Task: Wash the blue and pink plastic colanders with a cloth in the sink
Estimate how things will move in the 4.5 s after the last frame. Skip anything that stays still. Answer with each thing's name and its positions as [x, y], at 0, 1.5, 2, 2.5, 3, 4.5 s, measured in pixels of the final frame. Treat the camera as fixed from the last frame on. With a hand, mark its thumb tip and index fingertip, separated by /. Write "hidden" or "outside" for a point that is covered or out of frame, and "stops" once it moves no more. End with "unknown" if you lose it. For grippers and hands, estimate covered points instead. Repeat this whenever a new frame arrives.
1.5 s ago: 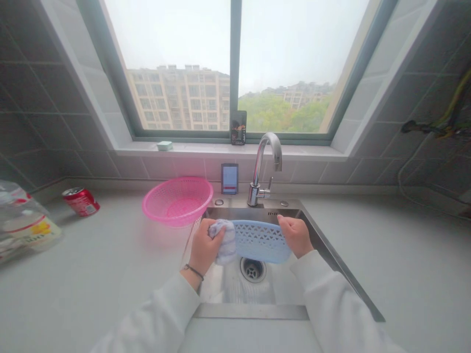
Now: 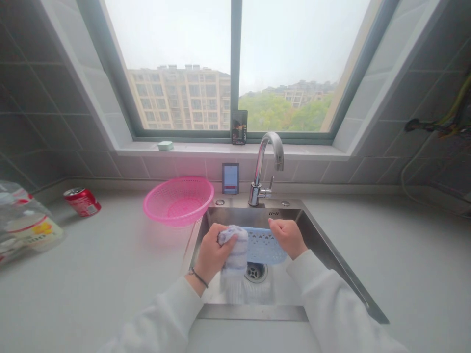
white and lavender striped cloth: [235, 247] [237, 255] [227, 246] [227, 247] [227, 251] [237, 259]
left hand: [234, 236]/[229, 235] [233, 237]/[230, 225] [223, 227]/[221, 221] [224, 228]/[221, 220] [224, 228]/[227, 222] [238, 240]/[236, 231]
right hand: [269, 220]/[282, 233] [268, 220]/[281, 234] [290, 214]/[300, 231] [291, 214]/[300, 231] [290, 215]/[300, 231] [261, 224]/[266, 238]

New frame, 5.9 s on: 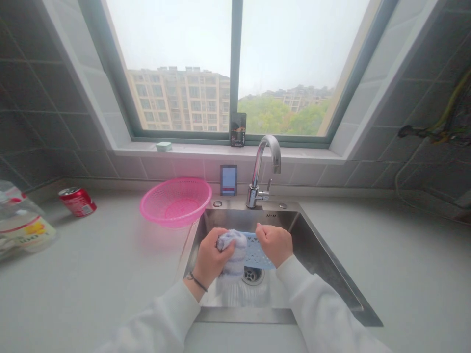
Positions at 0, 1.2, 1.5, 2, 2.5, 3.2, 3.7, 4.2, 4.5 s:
blue plastic colander: [254, 252] [254, 244] [257, 252] [254, 246] stops
white and lavender striped cloth: [234, 253] [225, 242] [237, 256] [232, 249] [233, 251] [221, 242] [222, 242] [223, 243] [226, 246]
left hand: [232, 240]/[229, 236] [221, 230]/[218, 228] [235, 242]/[232, 239] [229, 237]/[225, 235] [229, 237]/[226, 236] [219, 228]/[215, 228] [219, 229]/[215, 229] [220, 229]/[215, 229] [224, 234]/[219, 234]
right hand: [259, 225]/[262, 243] [273, 219]/[283, 237] [259, 224]/[269, 241] [265, 221]/[274, 238] [269, 222]/[280, 238] [284, 217]/[294, 233] [283, 216]/[293, 233] [283, 217]/[293, 233] [280, 219]/[291, 234]

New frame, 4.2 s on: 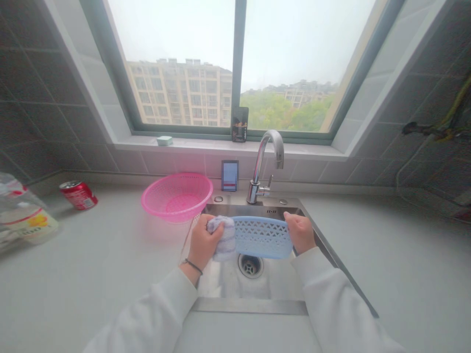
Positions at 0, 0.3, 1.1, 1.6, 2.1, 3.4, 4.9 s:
right hand: [285, 211]/[295, 227] [282, 213]/[292, 228] [291, 211]/[300, 227] [290, 211]/[299, 226] [279, 212]/[289, 228] [298, 210]/[304, 227] unknown

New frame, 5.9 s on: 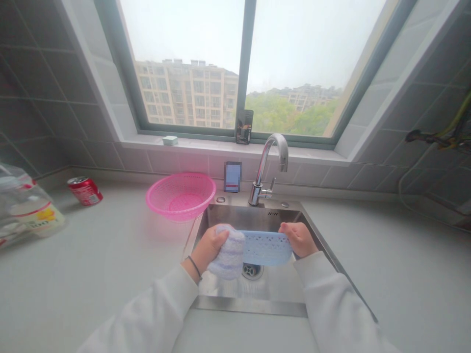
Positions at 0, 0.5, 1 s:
white and lavender striped cloth: [229, 252] [240, 252] [235, 243]
left hand: [231, 230]/[233, 233] [239, 236]/[235, 229] [234, 231]/[229, 228]
right hand: [283, 222]/[284, 240] [255, 223]/[261, 239] [265, 219]/[268, 238]

